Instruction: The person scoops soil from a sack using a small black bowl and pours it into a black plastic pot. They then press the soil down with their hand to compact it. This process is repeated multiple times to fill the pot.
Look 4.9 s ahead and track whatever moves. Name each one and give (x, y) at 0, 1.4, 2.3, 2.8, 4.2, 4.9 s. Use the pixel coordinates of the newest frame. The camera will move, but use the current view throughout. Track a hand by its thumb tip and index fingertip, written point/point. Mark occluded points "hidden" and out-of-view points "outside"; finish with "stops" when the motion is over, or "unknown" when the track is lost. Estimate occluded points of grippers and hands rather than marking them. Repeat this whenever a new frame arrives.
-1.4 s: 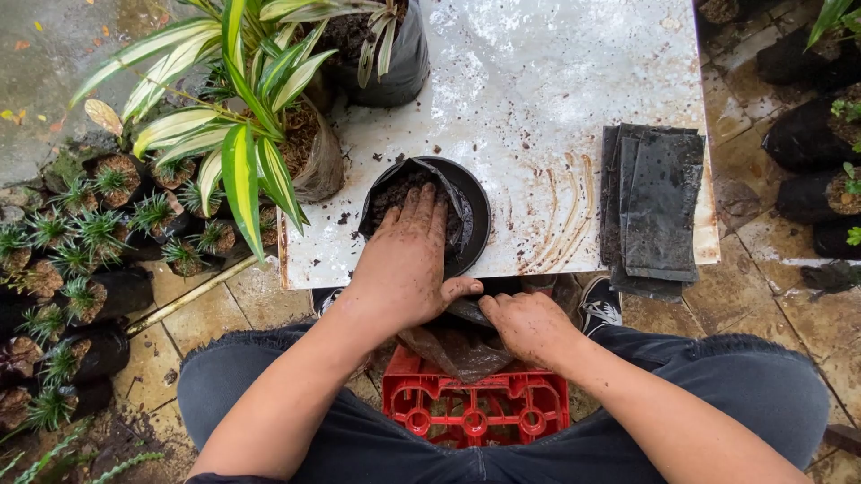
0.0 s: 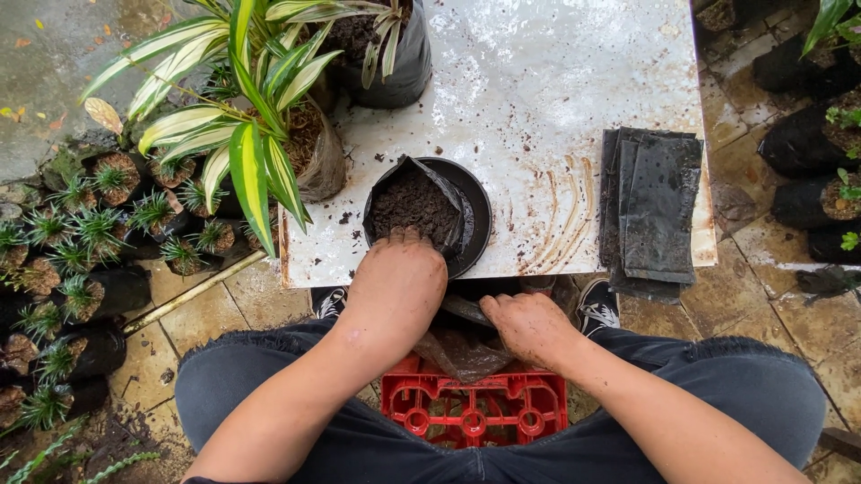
left hand: (431, 273)/(418, 259) (501, 238)/(445, 202) (492, 230)/(426, 220) (490, 265)/(426, 234) (507, 212)/(436, 198) (503, 250)/(449, 215)

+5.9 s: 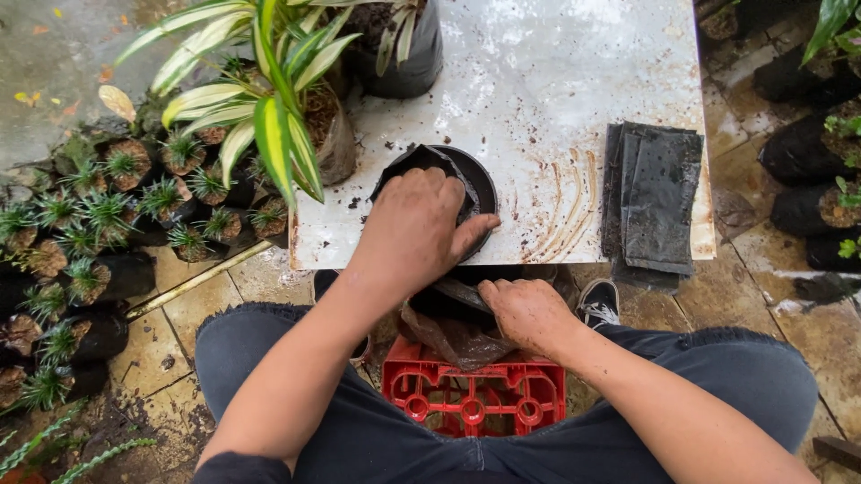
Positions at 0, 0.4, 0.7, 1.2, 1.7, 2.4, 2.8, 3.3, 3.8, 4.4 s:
small shallow black bowl: (464, 294) (473, 313) hidden hidden hidden (457, 317) (461, 313) (447, 328) (465, 298) hidden
left hand: (493, 225)/(451, 206) (458, 307)/(441, 305) (457, 302)/(443, 299) (453, 295)/(434, 295) (454, 305)/(440, 304) (429, 357)/(424, 357) (415, 343)/(411, 339) (417, 356)/(412, 344) (469, 375)/(463, 377) (460, 380)/(451, 389)
right hand: (496, 305)/(491, 295) (491, 310)/(484, 298) (479, 309)/(472, 293) (449, 336)/(457, 338) (456, 324)/(456, 318) (471, 330)/(459, 310) (481, 322)/(477, 308) (466, 340)/(450, 320) (483, 312)/(483, 292) (466, 290)/(449, 266)

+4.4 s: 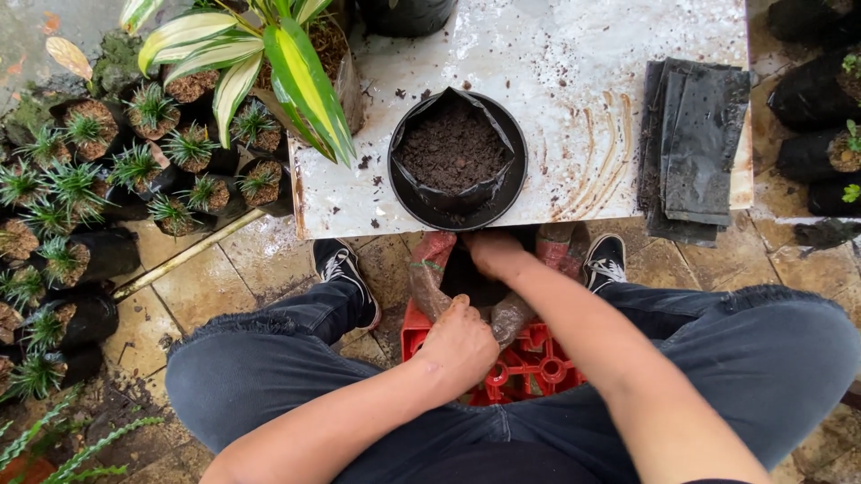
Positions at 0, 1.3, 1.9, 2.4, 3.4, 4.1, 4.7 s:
small shallow black bowl: hidden hidden hidden (488, 257) (585, 287) (592, 72) (509, 74)
brown and red woven soil sack: (490, 282) (503, 266) (498, 266) (493, 268) (482, 264) (494, 278) (494, 278)
left hand: (479, 349)/(470, 358) (485, 344)/(476, 340) (481, 343)/(473, 343) (486, 328)/(475, 330) (479, 329)/(474, 325) (416, 110)/(384, 86) (409, 93)/(376, 119)
right hand: (474, 255)/(455, 231) (457, 265)/(460, 266) (465, 236)/(463, 230) (506, 247)/(509, 238) (586, 291)/(598, 281) (631, 53)/(625, 44) (546, 60)/(539, 56)

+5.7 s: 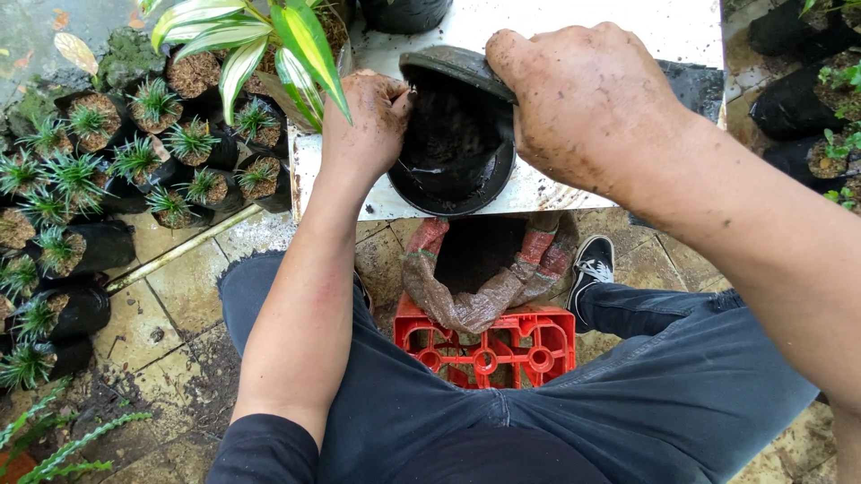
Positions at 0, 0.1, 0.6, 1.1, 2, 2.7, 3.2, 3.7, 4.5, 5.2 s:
small shallow black bowl: (460, 81) (460, 81) (509, 73) (492, 260) (472, 283) stops
left hand: (398, 99)/(374, 112) (407, 91)/(378, 117) (414, 93)/(390, 127) (501, 184)/(450, 138) (513, 197)/(471, 151) (511, 162)/(462, 121) (519, 190)/(475, 137) (511, 174)/(449, 117) (461, 199)/(449, 185) (453, 210)/(454, 183)
right hand: (542, 109)/(526, 77) (543, 108)/(520, 71) (572, 80)/(607, 84) (536, 273)/(516, 254) (496, 280)/(487, 275) (490, 278)/(492, 278) stops

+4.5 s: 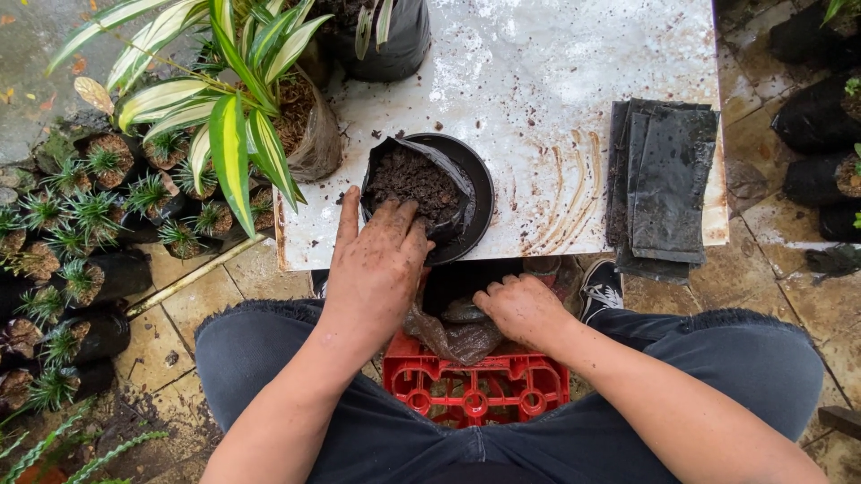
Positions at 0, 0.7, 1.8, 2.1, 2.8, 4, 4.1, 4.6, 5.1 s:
left hand: (432, 241)/(421, 226) (427, 250)/(424, 225) (474, 254)/(412, 195) (474, 250)/(411, 194) (480, 246)/(437, 198) (487, 242)/(451, 184) (488, 236)/(443, 172) (486, 223)/(432, 161) (480, 242)/(409, 175)

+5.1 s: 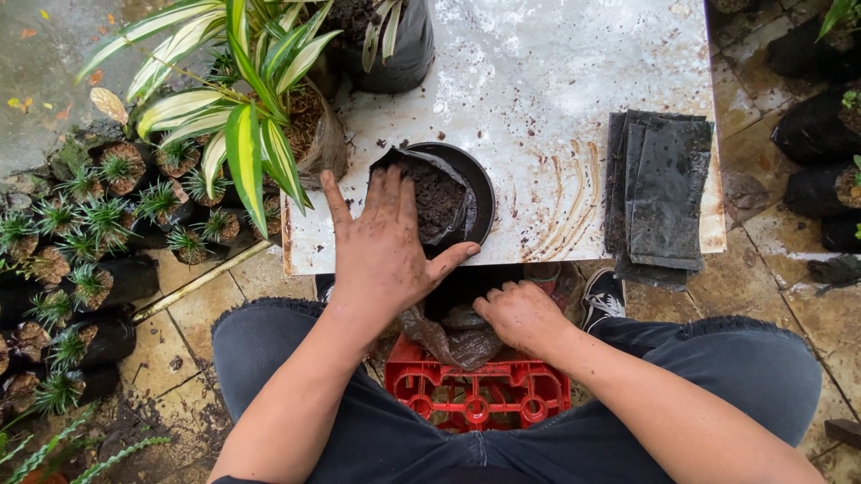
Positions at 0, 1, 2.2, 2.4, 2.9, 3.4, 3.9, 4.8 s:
small shallow black bowl: (467, 317) (466, 315) (468, 317) (468, 318) (461, 305) (460, 301) (459, 297) hidden
brown and red woven soil sack: (467, 317) (467, 317) (467, 317) (467, 317) (464, 301) (467, 299) (464, 313) (463, 307)
left hand: (477, 247)/(408, 182) (448, 241)/(433, 230) (465, 281)/(456, 272) (455, 314)/(412, 324) (411, 286)/(397, 292) (400, 296)/(384, 300) (448, 367)/(444, 366) (436, 371)/(431, 379)
right hand: (484, 312)/(488, 311) (484, 311)/(487, 310) (488, 313)/(488, 311) (486, 313)/(488, 311) (482, 303)/(487, 303) (463, 328)/(468, 332) (486, 301)/(481, 296) (453, 304)/(453, 310)

